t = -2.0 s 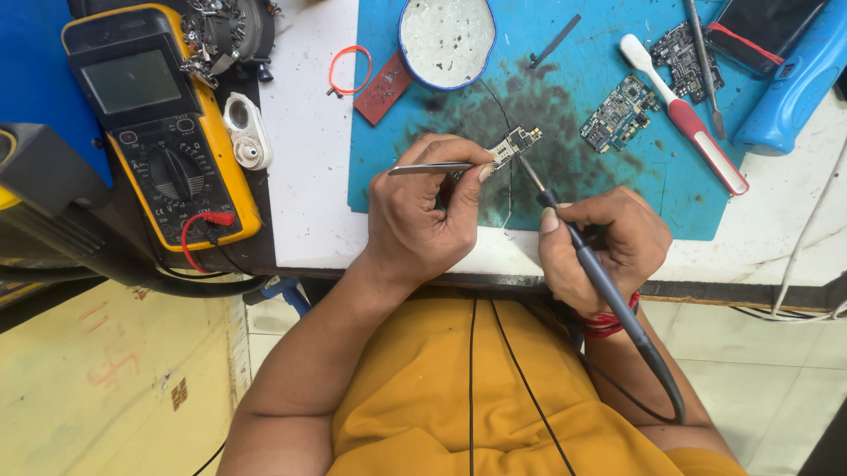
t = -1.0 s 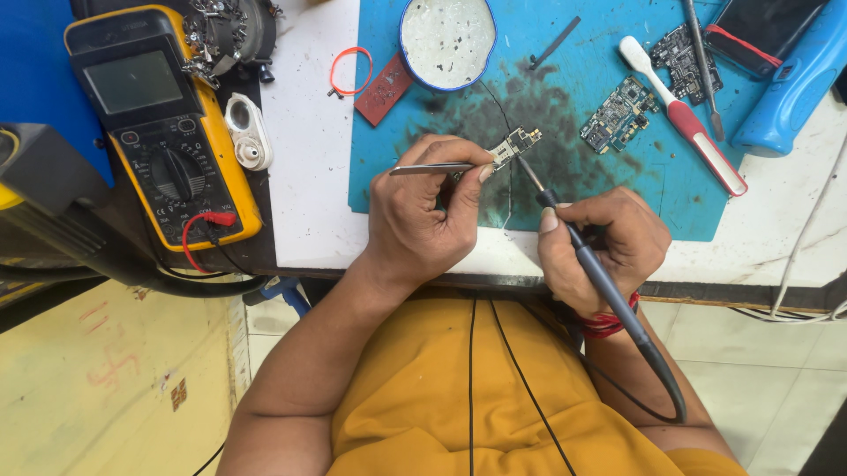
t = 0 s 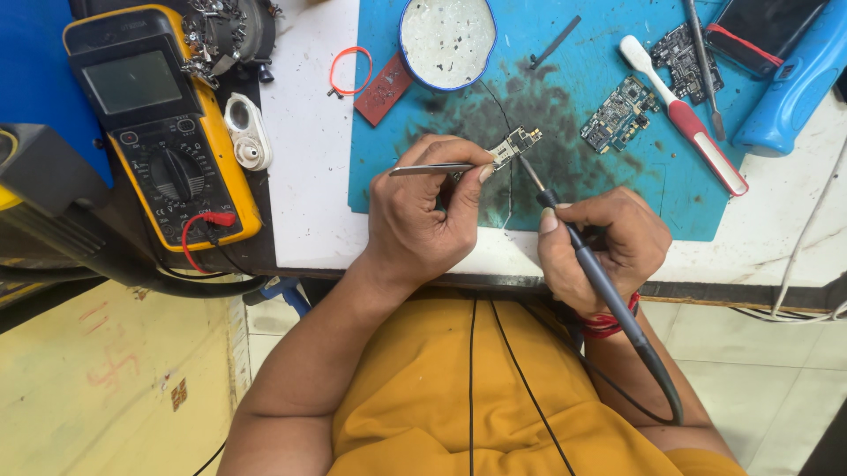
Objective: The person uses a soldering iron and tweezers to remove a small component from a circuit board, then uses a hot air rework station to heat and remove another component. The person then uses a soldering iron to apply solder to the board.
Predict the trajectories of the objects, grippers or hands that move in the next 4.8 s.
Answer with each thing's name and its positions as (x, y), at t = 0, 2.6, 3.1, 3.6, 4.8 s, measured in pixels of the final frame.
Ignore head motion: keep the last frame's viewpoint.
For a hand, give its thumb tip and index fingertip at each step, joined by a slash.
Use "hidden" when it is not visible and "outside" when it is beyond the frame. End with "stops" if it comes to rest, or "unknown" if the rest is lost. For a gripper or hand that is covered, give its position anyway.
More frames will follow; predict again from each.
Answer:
metal tweezers: (437, 168) (332, 386) (379, 364) (395, 328) (633, 42)
long narrow circuit board: (500, 155) hidden (495, 177) stops
left hand: (482, 163)/(484, 157) (382, 378)/(369, 368) (424, 361)/(419, 350) (445, 332)/(441, 321) (271, 326)/(230, 326)

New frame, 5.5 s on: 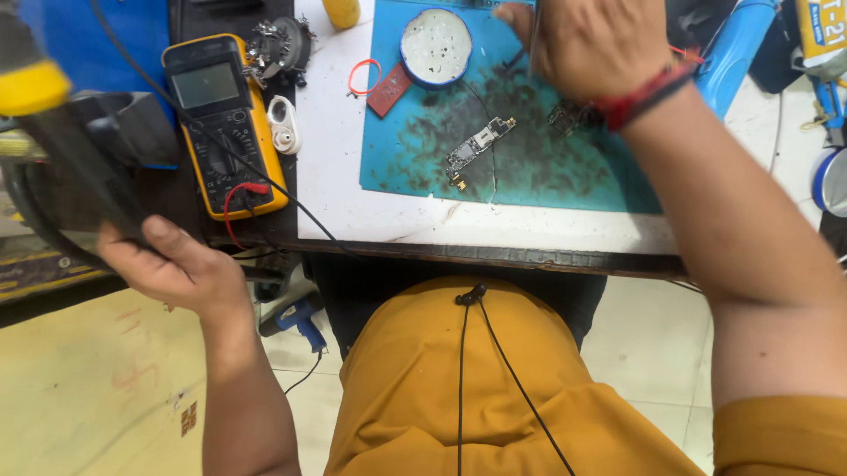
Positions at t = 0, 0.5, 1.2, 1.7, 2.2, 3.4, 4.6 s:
metal tweezers: hidden hidden hidden (611, 181) (605, 87) (549, 182) (544, 178)
black and yellow hot air gun: (53, 122) (436, 157) (441, 197) (375, 144) (444, 24) outside outside
left hand: (152, 228)/(134, 211) (389, 260)/(356, 234) (415, 267)/(358, 168) (365, 152)/(354, 135) outside outside outside

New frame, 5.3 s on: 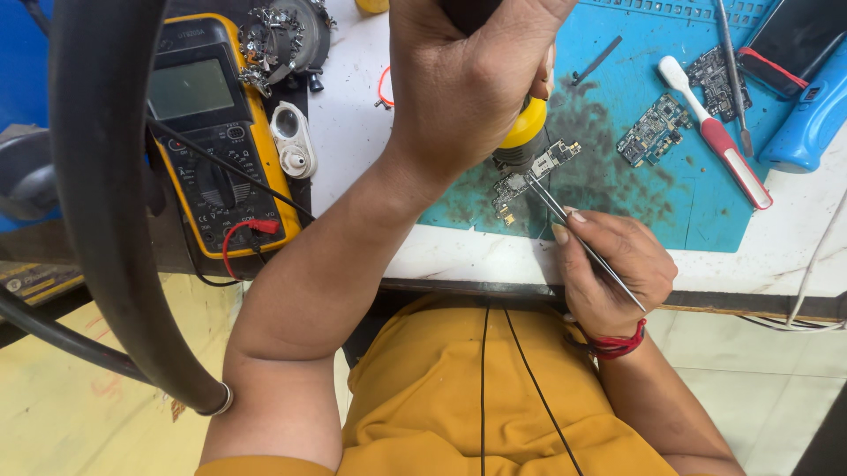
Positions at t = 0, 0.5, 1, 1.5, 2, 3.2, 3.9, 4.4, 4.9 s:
metal tweezers: (586, 243) (586, 244) (590, 248) (588, 160) (589, 184) (611, 230) (605, 227) stops
long narrow circuit board: (533, 172) (533, 172) (533, 172) (529, 173) (518, 178) stops
left hand: outside/(558, 46) outside/(555, 42) outside/(557, 43) outside/(574, 45) outside/(572, 72) outside/(576, 90) (614, 2)/(570, 91) (606, 9)/(592, 71) (605, 12)/(595, 69)
right hand: (564, 226)/(575, 216) (564, 227)/(574, 218) (572, 228)/(583, 219) (580, 190)/(571, 156) (545, 198)/(562, 176) (581, 217)/(596, 211) (571, 216)/(585, 207) stops

